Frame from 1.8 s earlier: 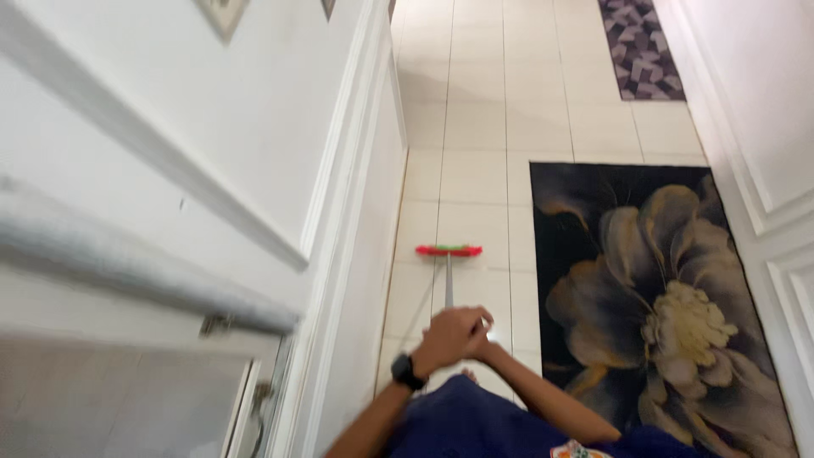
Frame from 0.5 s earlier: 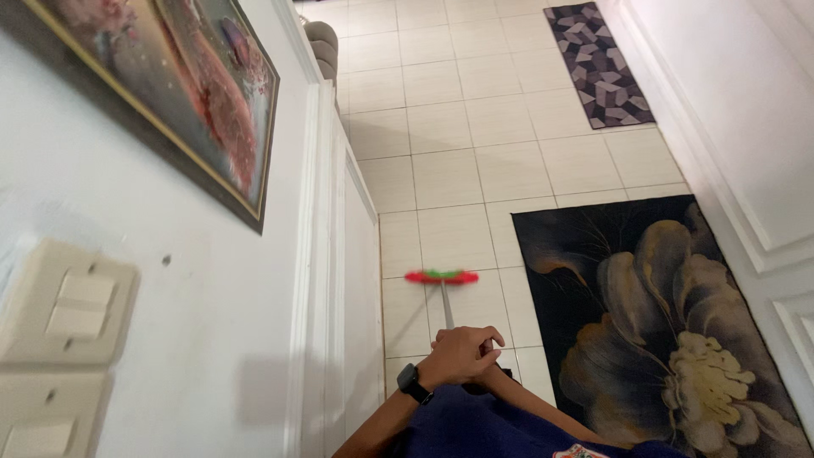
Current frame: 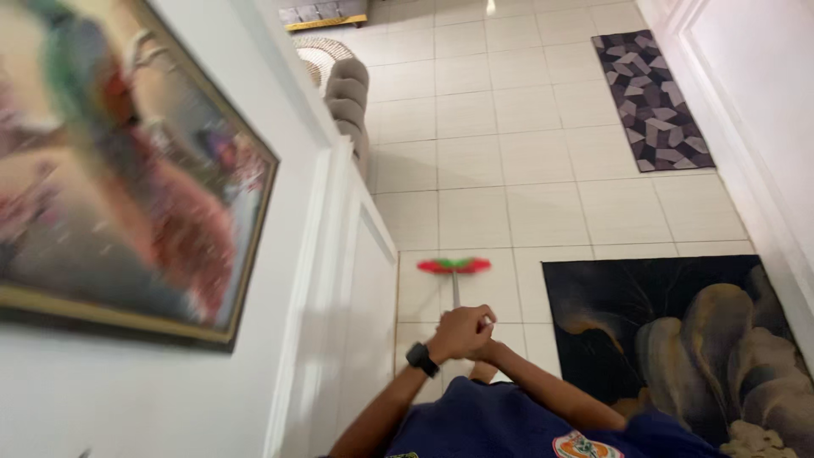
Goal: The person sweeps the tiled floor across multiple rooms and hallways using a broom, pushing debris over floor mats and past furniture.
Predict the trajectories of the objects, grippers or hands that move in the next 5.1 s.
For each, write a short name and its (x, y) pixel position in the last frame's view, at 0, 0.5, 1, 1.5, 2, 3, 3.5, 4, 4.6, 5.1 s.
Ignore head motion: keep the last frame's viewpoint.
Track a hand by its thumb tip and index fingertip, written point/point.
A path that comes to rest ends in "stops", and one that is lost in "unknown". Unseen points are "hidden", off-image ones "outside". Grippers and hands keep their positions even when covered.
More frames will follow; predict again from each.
broom with red and green bristles and gray handle: (455, 279) (465, 204) (449, 164) (423, 103) (420, 81) outside outside outside outside outside
left hand: (493, 331)/(492, 326) (526, 273)/(527, 264) (497, 195)/(502, 187) (454, 142)/(456, 140) (456, 78)/(458, 76) (435, 28)/(435, 28) outside outside outside outside
right hand: (441, 345)/(435, 325) (463, 301)/(457, 282) (456, 229)/(451, 215) (424, 171)/(419, 160) (429, 147)/(423, 138) (410, 65)/(406, 60) (382, 24)/(379, 19) (379, 21)/(378, 17) outside outside

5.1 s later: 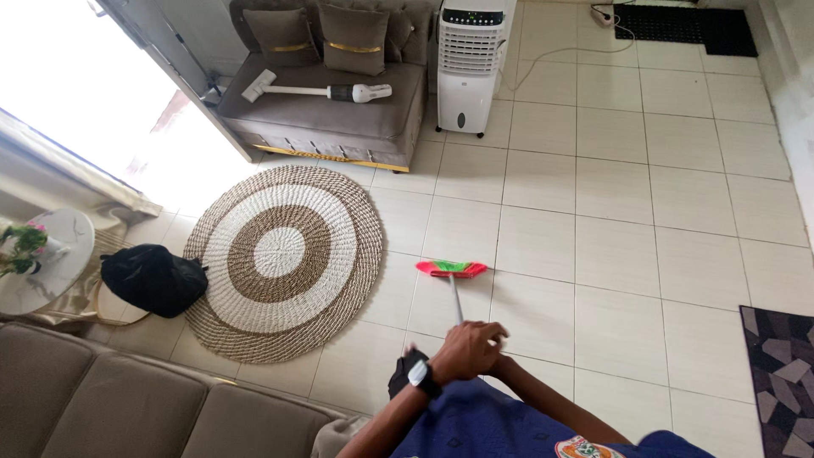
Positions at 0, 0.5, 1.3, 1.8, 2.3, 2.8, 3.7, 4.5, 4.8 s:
broom with red and green bristles and gray handle: (453, 285) (443, 194) (442, 101) (476, 41) (525, 63) (560, 49) (589, 54) (675, 74) (741, 88)
left hand: (504, 349)/(504, 342) (475, 233)/(478, 232) (451, 119)/(454, 118) (486, 30)/(490, 30) (517, 18)/(524, 20) (516, 36)/(519, 41) (518, 43)/(523, 50) (664, 46)/(670, 52) (685, 79)/(691, 83)
right hand: (450, 348)/(448, 329) (435, 257)/(435, 243) (426, 183)/(427, 173) (449, 111)/(449, 103) (474, 85)/(477, 78) (484, 74)/(497, 67) (511, 79)/(525, 81) (606, 103)/(621, 105) (645, 109)/(660, 111)

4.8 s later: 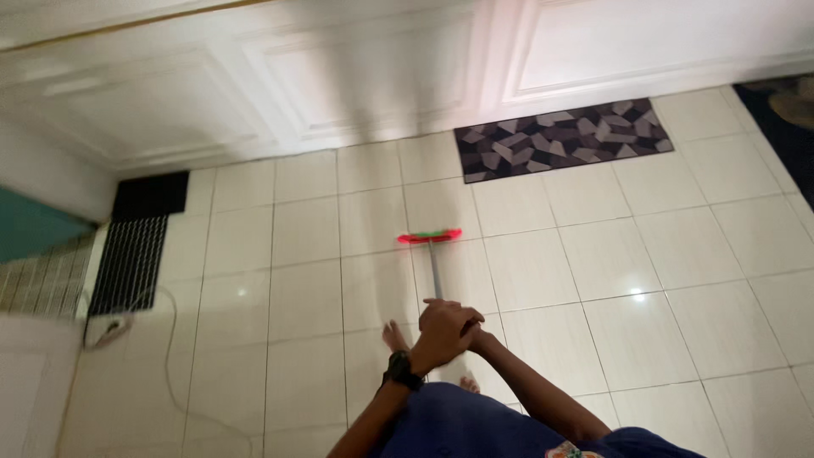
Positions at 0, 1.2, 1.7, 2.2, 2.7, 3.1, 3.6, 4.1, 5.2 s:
broom with red and green bristles and gray handle: (432, 254) (485, 161) (581, 120) (636, 101) (653, 37) (650, 19) (740, 12) outside outside
left hand: (479, 333)/(482, 325) (459, 214)/(462, 214) (539, 143)/(541, 144) (588, 127)/(588, 129) (600, 53)/(600, 57) (636, 18)/(636, 23) (696, 24)/(694, 26) outside outside
right hand: (430, 335)/(427, 316) (427, 224)/(426, 225) (496, 167)/(499, 161) (543, 147)/(550, 141) (587, 65)/(591, 64) (606, 47)/(605, 50) (676, 33)/(677, 33) (722, 7)/(725, 7) outside

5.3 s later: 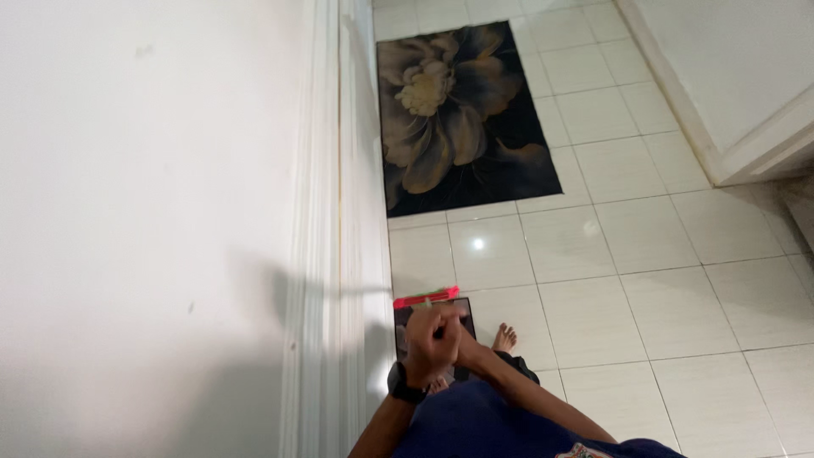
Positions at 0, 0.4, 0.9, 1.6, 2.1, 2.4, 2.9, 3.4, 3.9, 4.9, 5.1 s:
broom with red and green bristles and gray handle: (427, 302) (459, 228) (606, 201) (649, 115) (630, 37) (622, 18) outside outside outside outside outside
left hand: (454, 311)/(455, 311) (494, 266)/(497, 267) (627, 222)/(629, 223) (659, 163)/(661, 162) (644, 63)/(648, 62) (641, 53)/(644, 51) outside outside outside outside outside
right hand: (429, 327)/(425, 322) (453, 294)/(452, 288) (581, 221)/(569, 214) (621, 164)/(601, 165) (602, 73)/(596, 76) (604, 63)/(598, 66) (611, 9)/(604, 11) outside outside outside outside

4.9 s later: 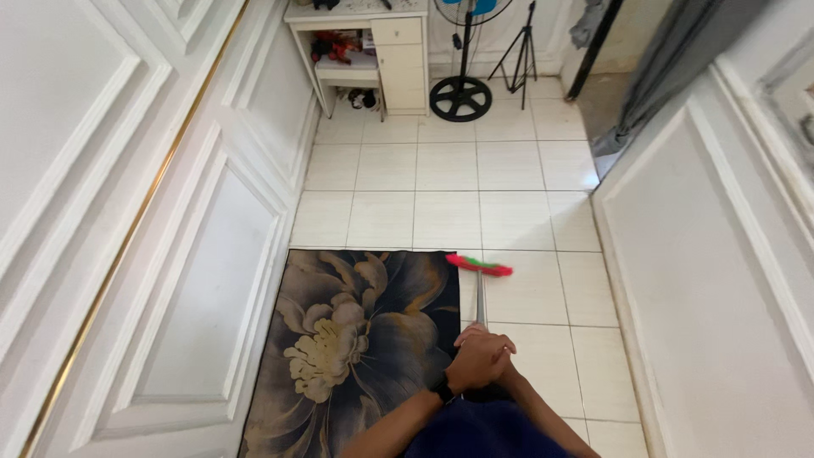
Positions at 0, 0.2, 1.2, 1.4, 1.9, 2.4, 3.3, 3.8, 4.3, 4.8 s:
broom with red and green bristles and gray handle: (480, 282) (484, 240) (400, 157) (372, 138) (327, 128) (314, 104) (325, 56) (326, 28) (339, 29) (366, 15)
left hand: (503, 353)/(510, 349) (492, 306)/(497, 303) (439, 172)/(439, 170) (408, 164)/(411, 163) (337, 130)/(342, 130) (323, 111)/(328, 110) (322, 70)/(327, 70) (312, 11)/(317, 14) (313, 6)/(318, 11) outside
right hand: (462, 342)/(455, 338) (456, 302)/(450, 299) (413, 204)/(402, 194) (385, 196)/(376, 185) (332, 182)/(330, 177) (323, 162)/(319, 156) (321, 119)/(322, 117) (319, 82)/(325, 82) (322, 78)/(327, 77) (352, 66)/(355, 64)

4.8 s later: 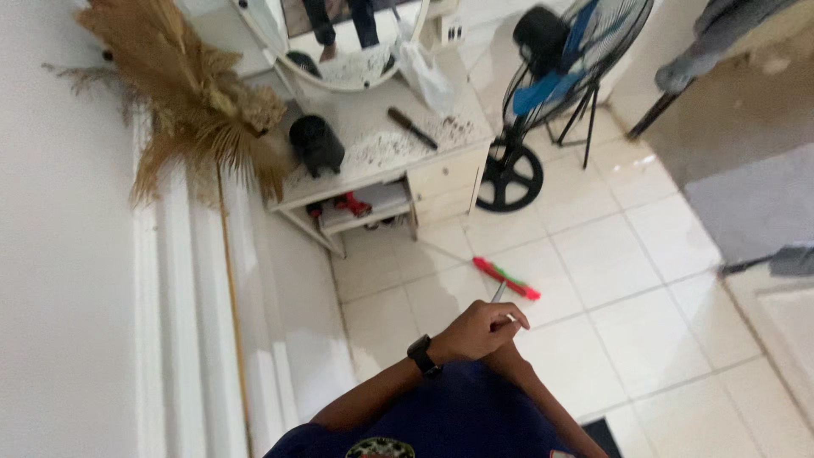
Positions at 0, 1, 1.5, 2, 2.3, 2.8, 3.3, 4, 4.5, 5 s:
broom with red and green bristles and gray handle: (502, 286) (490, 274) (495, 273) (535, 249) (575, 239) (658, 204) (750, 164) outside outside outside
left hand: (517, 328)/(524, 328) (391, 431)/(412, 457) (441, 426)/(472, 447) (615, 304)/(626, 288) (642, 292)/(653, 298) (681, 297)/(690, 298) (723, 223)/(726, 223) outside outside outside
right hand: (471, 337)/(473, 330) (464, 315)/(458, 314) (456, 321)/(451, 318) (564, 270)/(568, 262) (560, 289)/(551, 289) (593, 278)/(589, 279) (649, 210)/(650, 206) (728, 252)/(725, 260) (783, 360)/(771, 355) (782, 418)/(802, 429)

